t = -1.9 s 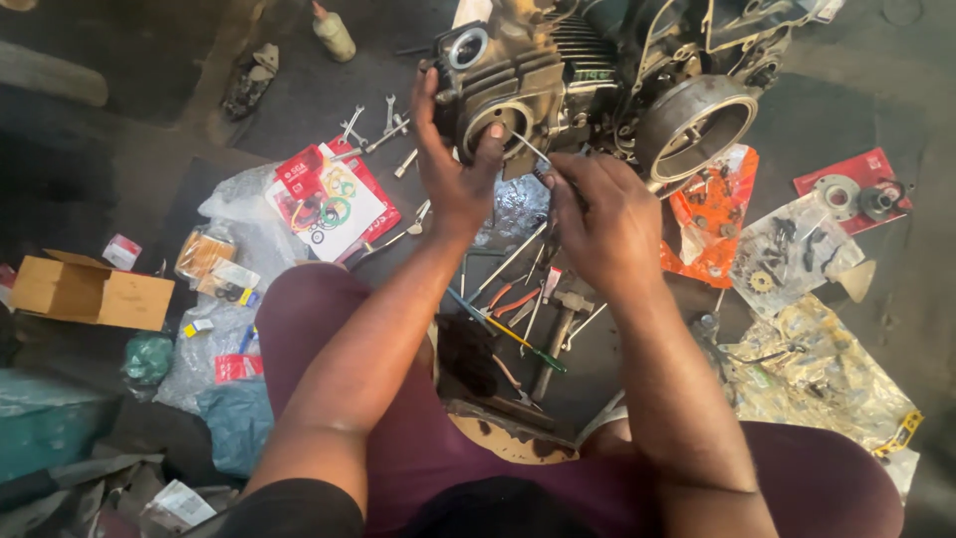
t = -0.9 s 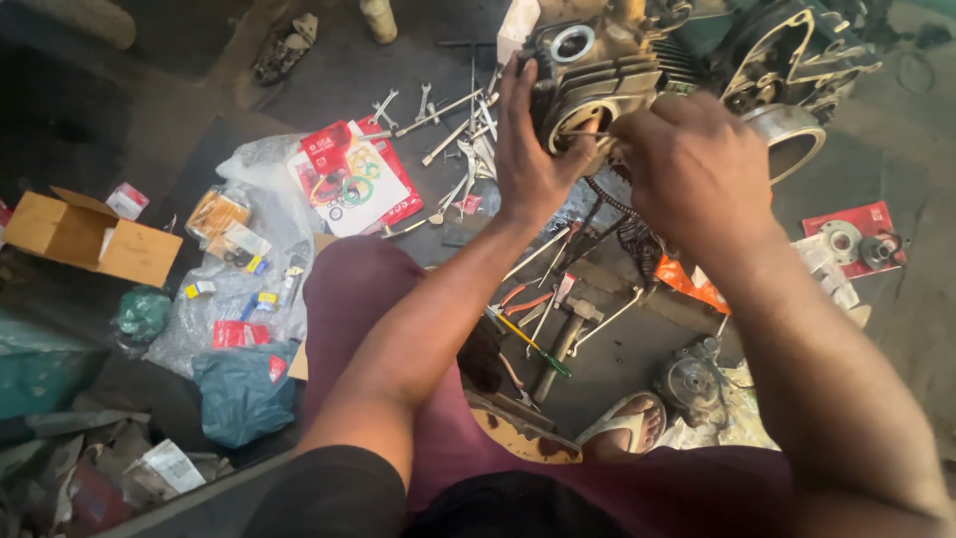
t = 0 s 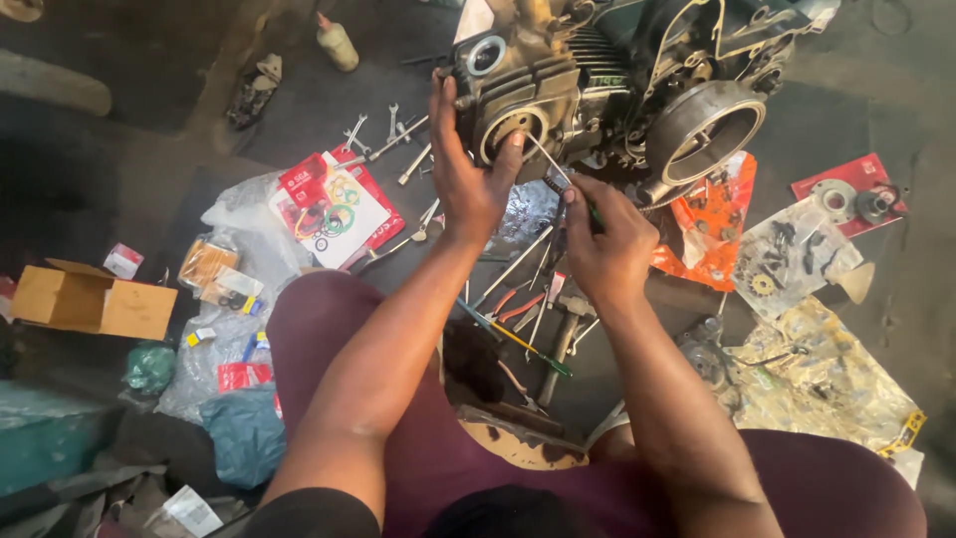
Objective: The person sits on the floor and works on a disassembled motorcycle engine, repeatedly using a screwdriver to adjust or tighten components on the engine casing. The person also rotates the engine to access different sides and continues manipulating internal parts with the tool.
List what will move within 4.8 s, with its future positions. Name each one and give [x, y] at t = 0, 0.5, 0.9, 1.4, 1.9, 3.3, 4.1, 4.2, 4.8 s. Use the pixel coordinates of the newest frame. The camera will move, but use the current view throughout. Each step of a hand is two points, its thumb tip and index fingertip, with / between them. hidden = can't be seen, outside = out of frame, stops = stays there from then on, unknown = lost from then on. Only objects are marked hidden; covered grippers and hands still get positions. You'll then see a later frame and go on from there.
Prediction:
short green-handled screwdriver: [565, 182] [565, 195] [514, 202] [554, 189] [545, 189] hidden [537, 348] stops
round cam sprocket with holes: [514, 136] [522, 135] [530, 130] [532, 126] [535, 123] [492, 147] [498, 132] [501, 129] [480, 123]
left hand: [519, 136]/[443, 83] [524, 135]/[452, 79] [531, 139]/[458, 74] [521, 131]/[459, 75] [532, 131]/[461, 69] [492, 142]/[430, 87] [496, 131]/[422, 79] [498, 128]/[426, 81] [484, 127]/[406, 81]
right hand: [574, 190]/[577, 176] [576, 191]/[583, 179] [561, 205]/[565, 193] [588, 189]/[595, 179] [578, 191]/[587, 171] [556, 267]/[538, 241] [648, 197]/[783, 157] [646, 199]/[776, 161] [640, 197]/[762, 167]

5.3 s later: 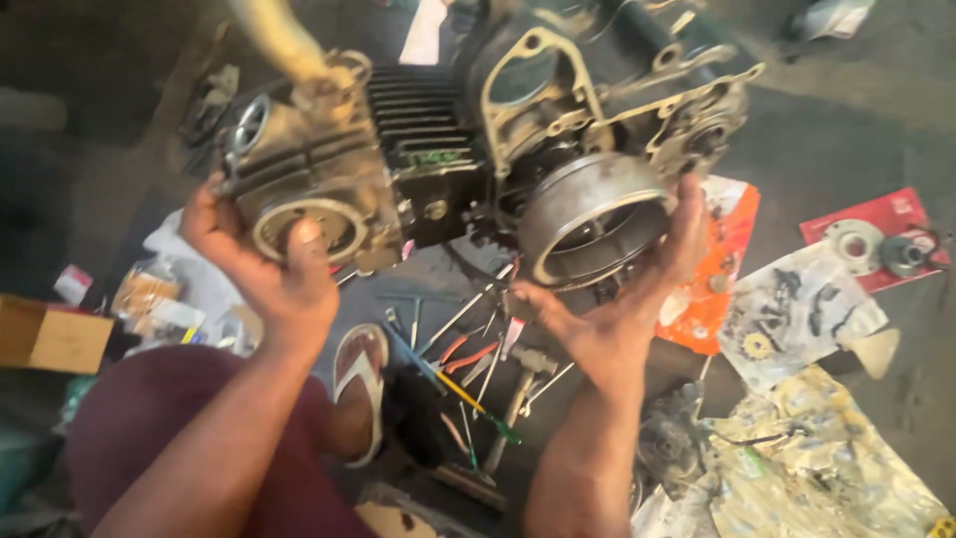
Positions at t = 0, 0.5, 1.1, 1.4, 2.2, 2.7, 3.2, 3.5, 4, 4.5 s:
round steel engine flywheel: [595, 221] [609, 230] [639, 205] [639, 211] [640, 211] [601, 225] stops
round cam sprocket with holes: [309, 232] [307, 233] [324, 202] [328, 201] [341, 198] [360, 199] [366, 194] [366, 192] [367, 194] [348, 190]
left hand: [310, 233]/[212, 186] [311, 236]/[217, 186] [320, 214]/[229, 166] [318, 219]/[241, 165] [330, 202]/[251, 154] [350, 200]/[264, 150] [350, 195]/[269, 146] [352, 194]/[275, 147] [352, 197]/[279, 147] [339, 214]/[247, 147]
right hand: [509, 290]/[697, 206] [530, 295]/[708, 213] [590, 283]/[717, 263] [587, 283]/[710, 264] [611, 290]/[719, 275] [399, 262]/[380, 205] [391, 260]/[377, 201] [386, 257]/[375, 202] [379, 259]/[376, 202] [379, 264]/[370, 216]

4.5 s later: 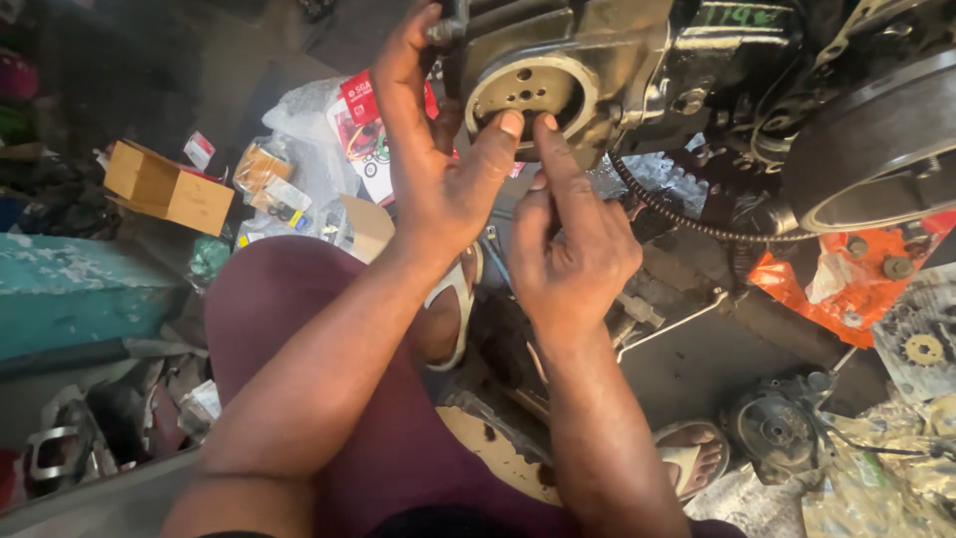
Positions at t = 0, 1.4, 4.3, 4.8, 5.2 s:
round steel engine flywheel: [881, 149] [884, 176] hidden hidden hidden
round cam sprocket with holes: [529, 97] [463, 146] hidden hidden hidden
left hand: [512, 126]/[425, 38] [460, 146]/[368, 60] unknown
right hand: [547, 189]/[552, 129] [724, 267]/outside [475, 316]/[486, 307] [527, 353]/[551, 327] [574, 361]/[584, 345]

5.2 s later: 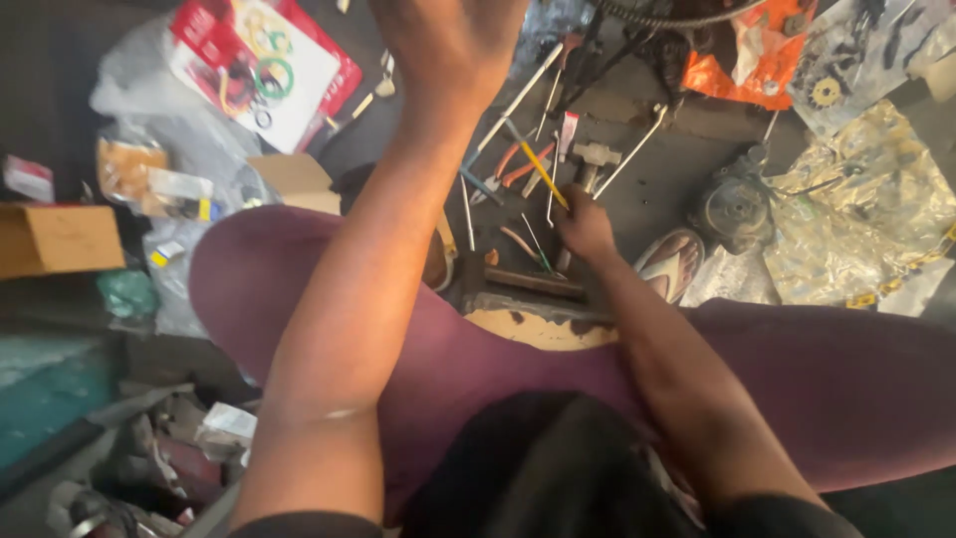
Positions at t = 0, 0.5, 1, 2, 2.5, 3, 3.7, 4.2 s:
long yellow screwdriver with green handle: [547, 178] [615, 162] [667, 79] [642, 101] [621, 124] [687, 132] [695, 124] [672, 116]
right hand: [556, 208]/[559, 190] [642, 233]/[644, 182] [714, 217]/[728, 135] [694, 232]/[711, 164] [663, 261]/[655, 185] [754, 243]/[711, 148] [753, 237]/[716, 144] [723, 236]/[695, 143]

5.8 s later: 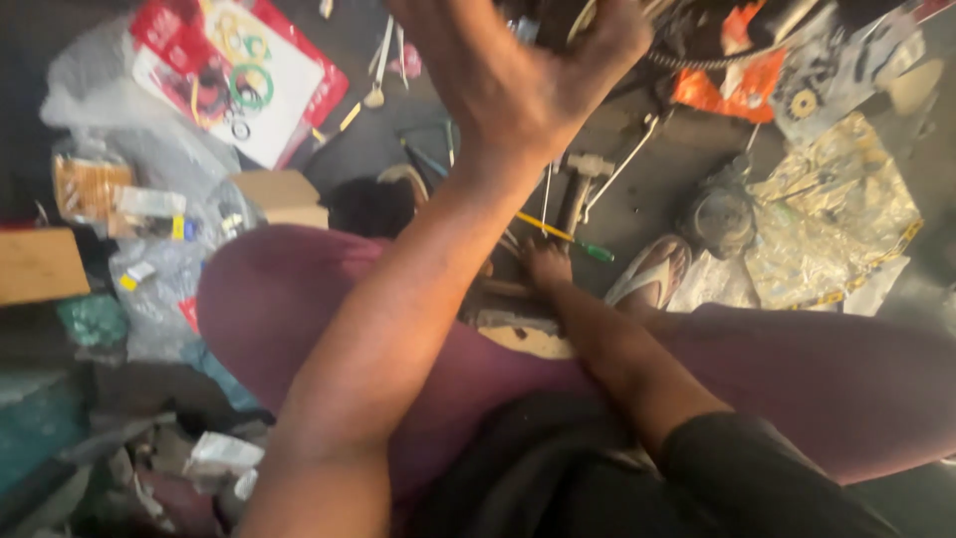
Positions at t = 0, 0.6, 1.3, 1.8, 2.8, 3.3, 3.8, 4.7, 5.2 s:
short green-handled screwdriver: hidden [765, 38] [829, 65] [771, 37] [801, 63] [822, 55] hidden hidden hidden
right hand: [517, 254]/[525, 240] [731, 90]/[754, 21] [780, 74]/[792, 18] [723, 51]/[739, 27] [751, 57]/[758, 23] [762, 59]/[765, 24] outside [842, 58]/outside [909, 66]/outside

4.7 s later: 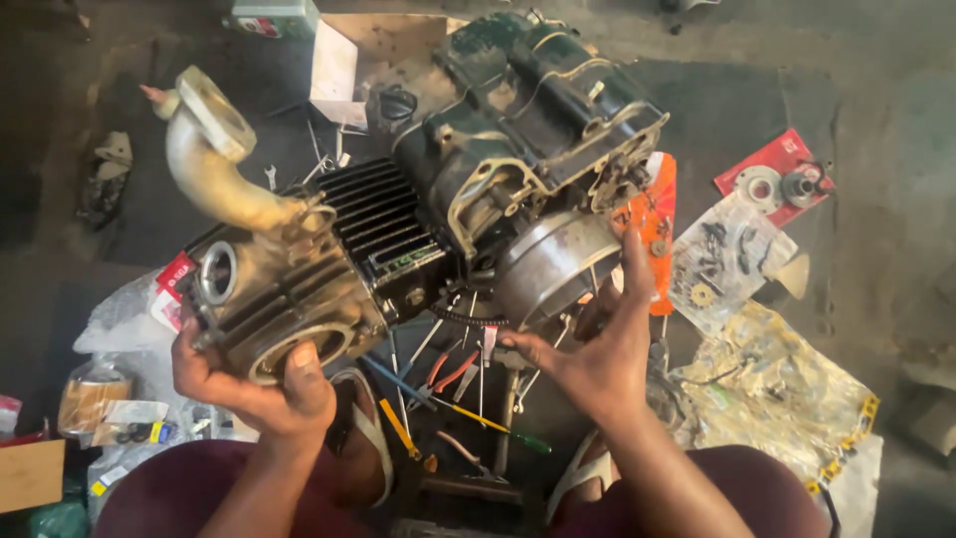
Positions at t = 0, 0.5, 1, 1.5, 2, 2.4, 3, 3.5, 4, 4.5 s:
round steel engine flywheel: [559, 269] [570, 267] [562, 259] [567, 258] [576, 253] [571, 261] [559, 264] [483, 337] [517, 299] [525, 311]
round cam sprocket with holes: [302, 353] [309, 350] [307, 346] [306, 339] [316, 336] [311, 342] [302, 342] hidden hidden hidden
left hand: [304, 351]/[188, 316] [316, 348]/[197, 313] [312, 343]/[193, 310] [313, 339]/[197, 306] [324, 340]/[202, 303] [317, 347]/[196, 311] [312, 350]/[194, 314] [469, 270]/[366, 234] unknown
right hand: [506, 343]/[639, 235] [523, 356]/[658, 238] [574, 328]/[672, 243] [510, 338]/[654, 232] [515, 332]/[664, 233] [511, 334]/[652, 242] [504, 338]/[640, 238] [467, 409]/[564, 303] [527, 367]/[585, 289] [491, 384]/[598, 279]

